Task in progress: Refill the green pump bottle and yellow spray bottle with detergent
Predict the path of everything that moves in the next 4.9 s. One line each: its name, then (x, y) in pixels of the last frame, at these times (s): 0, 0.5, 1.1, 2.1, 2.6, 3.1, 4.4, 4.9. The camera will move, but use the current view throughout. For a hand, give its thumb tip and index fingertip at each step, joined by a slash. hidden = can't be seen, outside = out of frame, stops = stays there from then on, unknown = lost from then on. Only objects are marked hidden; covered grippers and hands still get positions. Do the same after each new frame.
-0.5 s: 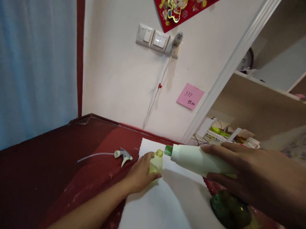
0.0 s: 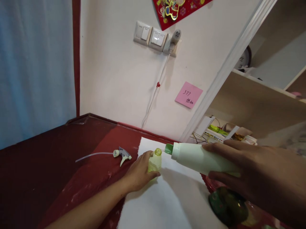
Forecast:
white detergent jug with green spout: (211, 161) (214, 161) (213, 161) (213, 161) (212, 160) (212, 159) hidden (200, 159)
right hand: (215, 168)/(205, 156) (220, 167)/(204, 154) (218, 166)/(205, 155) (220, 166)/(206, 157) (219, 164)/(205, 152) (220, 164)/(205, 149) unknown

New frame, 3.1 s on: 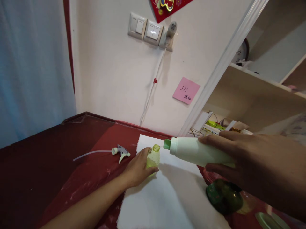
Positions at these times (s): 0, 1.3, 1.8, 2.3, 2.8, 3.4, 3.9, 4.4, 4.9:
white detergent jug with green spout: (208, 153) hidden (196, 154) (177, 140) (178, 138) (180, 142) stops
grey and green trigger spray head with tube: (121, 151) (121, 151) (121, 151) (121, 151) (121, 151) (121, 151) (121, 151) (121, 149) (122, 142)
left hand: (156, 168)/(152, 150) (156, 169)/(152, 150) (155, 166)/(152, 149) (157, 162)/(150, 146) (158, 159)/(151, 145) (160, 164)/(153, 144) (148, 161)/(148, 139) (123, 147)/(123, 147) (123, 140)/(124, 138)

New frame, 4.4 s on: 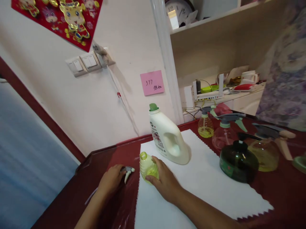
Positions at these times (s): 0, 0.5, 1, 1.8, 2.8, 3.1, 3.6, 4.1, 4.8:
yellow spray bottle: (149, 168) (149, 168) (149, 169) (149, 168) (147, 174) (147, 175) (144, 179) stops
grey and green trigger spray head with tube: (126, 171) (123, 165) (96, 127) (138, 149) (138, 154) (139, 153) (137, 151) (139, 151) (140, 149)
left hand: (125, 169)/(127, 168) (119, 164)/(122, 160) (107, 127)/(105, 124) (143, 152)/(141, 147) (142, 155)/(140, 149) (144, 158)/(145, 150) (145, 156)/(143, 151) (146, 156)/(145, 148) (145, 157)/(147, 151)
right hand: (148, 176)/(152, 156) (148, 177)/(152, 157) (149, 178)/(152, 157) (149, 178)/(152, 157) (142, 156)/(129, 147) (140, 153)/(136, 152) (140, 152)/(138, 153) stops

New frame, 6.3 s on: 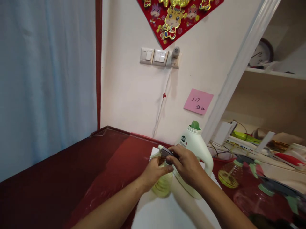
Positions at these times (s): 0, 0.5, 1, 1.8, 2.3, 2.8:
yellow spray bottle: (162, 183) (162, 182) (163, 182) (162, 182) (164, 179) (180, 196)
grey and green trigger spray head with tube: (165, 153) (166, 152) (166, 152) (166, 152) (168, 152) (180, 162)
left hand: (175, 167)/(175, 158) (171, 162)/(174, 161) (171, 162)/(174, 161) (172, 163)/(174, 158) (172, 161)/(173, 156) (188, 175)/(185, 167)
right hand: (169, 156)/(166, 155) (170, 156)/(167, 155) (170, 156)/(167, 155) (170, 155)/(166, 154) (168, 179)/(181, 159) unknown

